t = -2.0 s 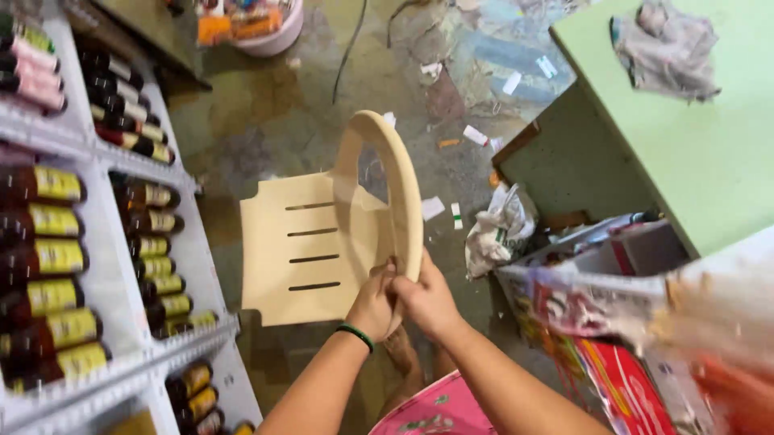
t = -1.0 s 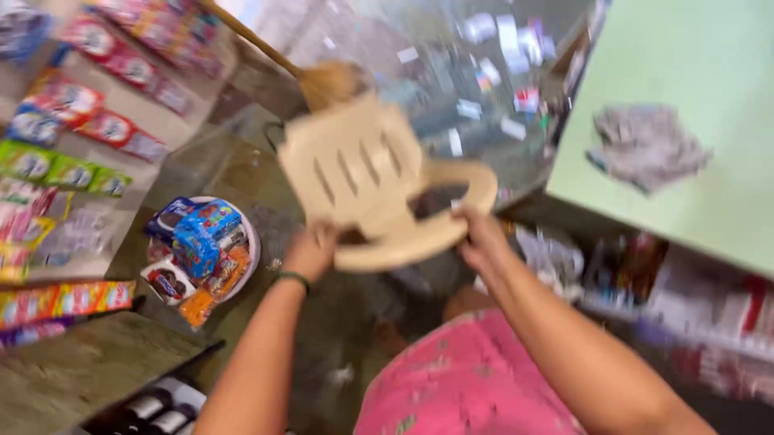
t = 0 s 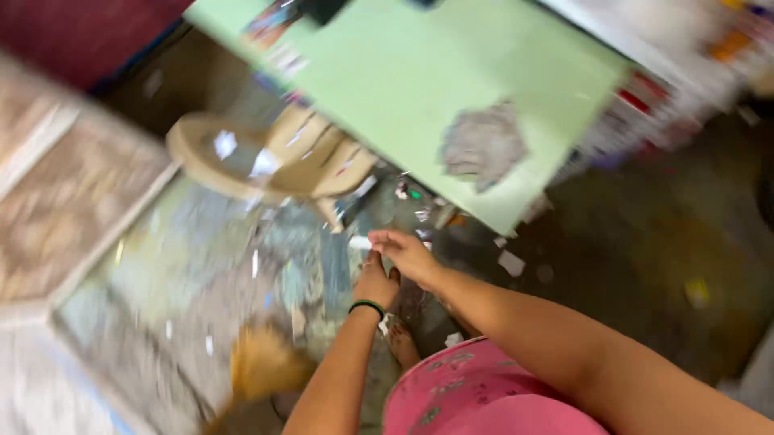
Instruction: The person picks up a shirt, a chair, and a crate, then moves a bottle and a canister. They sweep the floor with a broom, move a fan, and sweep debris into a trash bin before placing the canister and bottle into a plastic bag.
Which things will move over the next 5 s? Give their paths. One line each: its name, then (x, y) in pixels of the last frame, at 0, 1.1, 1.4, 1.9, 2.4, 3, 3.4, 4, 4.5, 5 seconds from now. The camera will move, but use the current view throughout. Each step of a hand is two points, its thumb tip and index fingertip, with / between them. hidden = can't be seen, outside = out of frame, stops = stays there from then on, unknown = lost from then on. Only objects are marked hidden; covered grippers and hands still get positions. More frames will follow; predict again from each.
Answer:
empty clear glass soda bottles: hidden hidden hidden hidden (552, 121) (552, 121) (552, 121) (576, 104) outside outside
left hand: (397, 266)/(375, 242) outside outside outside outside (677, 23)/(657, 32) (597, 111)/(593, 119) (576, 112)/(579, 108) outside outside
right hand: (381, 244)/(372, 234) outside outside outside outside outside (610, 59)/(589, 64) (580, 75)/(570, 79) outside outside

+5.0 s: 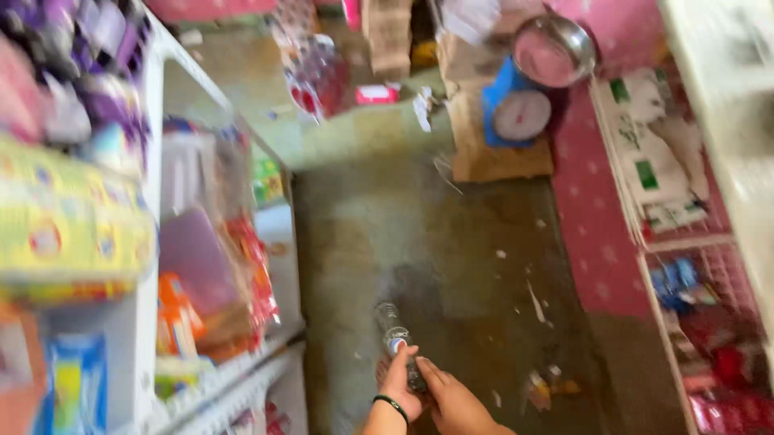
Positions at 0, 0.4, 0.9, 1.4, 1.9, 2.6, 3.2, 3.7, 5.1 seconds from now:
empty clear glass soda bottles: (397, 342) (374, 249) (356, 159) (312, 83) (311, 93) (324, 99) (319, 94) (311, 92) (271, 81)
pink canister with gold top: (377, 94) (377, 94) (377, 94) (377, 94) (377, 94) (362, 96) (351, 81) (339, 73) (306, 46)
pink canister with gold top: (352, 12) (352, 12) (352, 12) (352, 12) (352, 12) (352, 12) (352, 12) (352, 12) (327, 89)
left hand: (407, 343)/(416, 351) (388, 241)/(392, 250) (366, 142)/(371, 152) (319, 64)/(328, 72) (312, 69)/(320, 71) (323, 79)/(329, 79) (317, 74)/(325, 74) (307, 74)/(311, 73) (271, 52)/(283, 51)
right hand: (434, 401)/(417, 358) (409, 269)/(394, 236) (391, 152)/(372, 129) (340, 78)/(330, 61) (361, 91)/(352, 83) (362, 103)/(371, 94) (352, 89)/(362, 100) (340, 75)/(356, 81) (316, 67)/(319, 56)

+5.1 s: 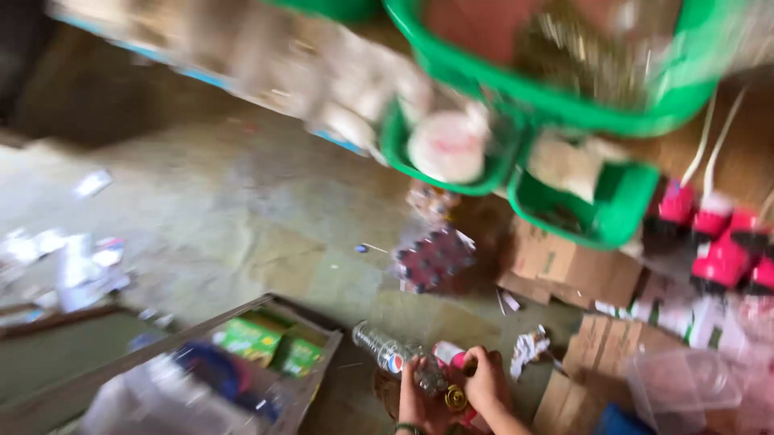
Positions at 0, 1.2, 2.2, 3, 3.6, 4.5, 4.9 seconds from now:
empty clear glass soda bottles: (394, 355) outside outside outside outside outside outside
pink canister with gold top: (458, 404) (26, 152) outside outside outside outside outside
pink canister with gold top: (452, 355) (69, 118) outside outside outside outside outside
left hand: (415, 355)/(430, 354) outside/(9, 133) outside outside outside outside outside
right hand: (456, 367)/(468, 357) (6, 123)/outside outside outside outside outside outside

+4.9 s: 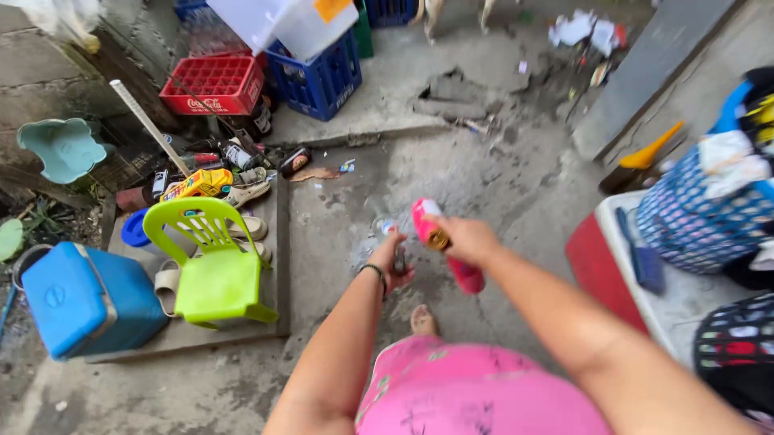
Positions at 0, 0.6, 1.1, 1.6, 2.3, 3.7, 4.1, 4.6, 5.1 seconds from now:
empty clear glass soda bottles: (389, 237) (329, 77) (249, 62) (196, 62) (170, 73) (192, 75) stops
pink canister with gold top: (429, 224) (355, 54) (275, 34) (217, 28) (199, 34) (172, 33) (166, 23) (179, 20) (173, 54)
pink canister with gold top: (464, 269) (386, 74) (306, 37) (237, 32) (216, 35) (198, 32) (194, 29) (201, 40) (208, 51)
large translucent plastic bag: (60, 17) (60, 17) (60, 17) (60, 17) (60, 17) (60, 17) outside outside outside
left hand: (405, 241)/(403, 254) (342, 81)/(347, 93) (263, 57)/(268, 69) (209, 54)/(210, 70) (179, 63)/(187, 70) (91, 23)/(62, 28) outside outside (126, 26)/(96, 20)
right hand: (445, 257)/(428, 220) (375, 78)/(355, 56) (296, 40)/(270, 29) (230, 34)/(217, 25) (211, 38)/(198, 30) (188, 36)/(168, 30) (179, 27)/(158, 17) (193, 22)/(175, 13) (190, 55)/(162, 50)

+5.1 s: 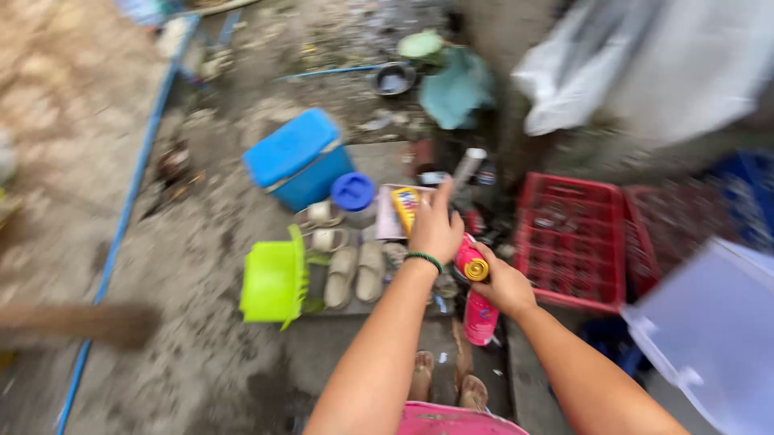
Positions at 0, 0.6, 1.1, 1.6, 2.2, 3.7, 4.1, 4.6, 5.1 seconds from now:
pink canister with gold top: (470, 259) (276, 319) (109, 344) (7, 296) outside outside outside outside outside
pink canister with gold top: (480, 314) (307, 352) (135, 358) (41, 299) (9, 199) outside outside outside outside
left hand: (456, 216)/(448, 179) (284, 336)/(255, 300) (128, 357)/(92, 338) (20, 310)/outside outside outside outside outside outside
right hand: (471, 285)/(475, 240) (282, 337)/(251, 304) (114, 353)/(69, 328) outside outside outside outside outside outside

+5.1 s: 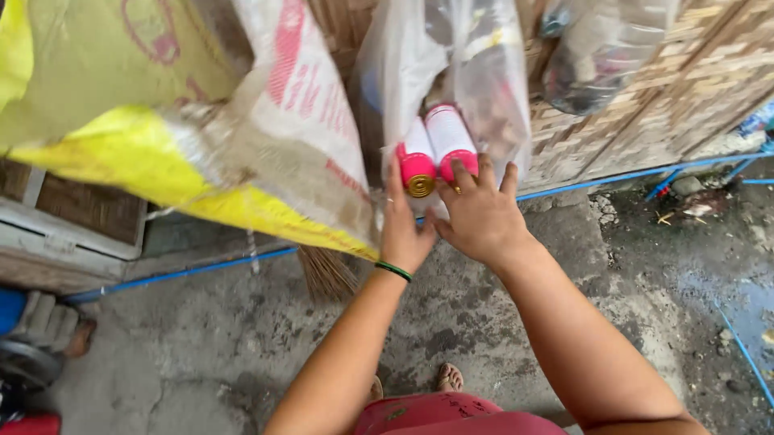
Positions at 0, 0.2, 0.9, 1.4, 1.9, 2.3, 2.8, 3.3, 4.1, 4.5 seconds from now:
left hand: (432, 212)/(393, 157) (433, 257)/(401, 204) (232, 318)/(226, 296) (154, 249)/(137, 234) (105, 176)/(97, 164) (96, 97)/(95, 86) (97, 17)/(91, 13) outside/(90, 3) outside outside
right hand: (438, 220)/(439, 177) (420, 268)/(421, 232) (225, 317)/(223, 290) (139, 242)/(127, 231) (83, 164)/(72, 154) (89, 90)/(70, 70) (92, 14)/(75, 1) outside outside outside

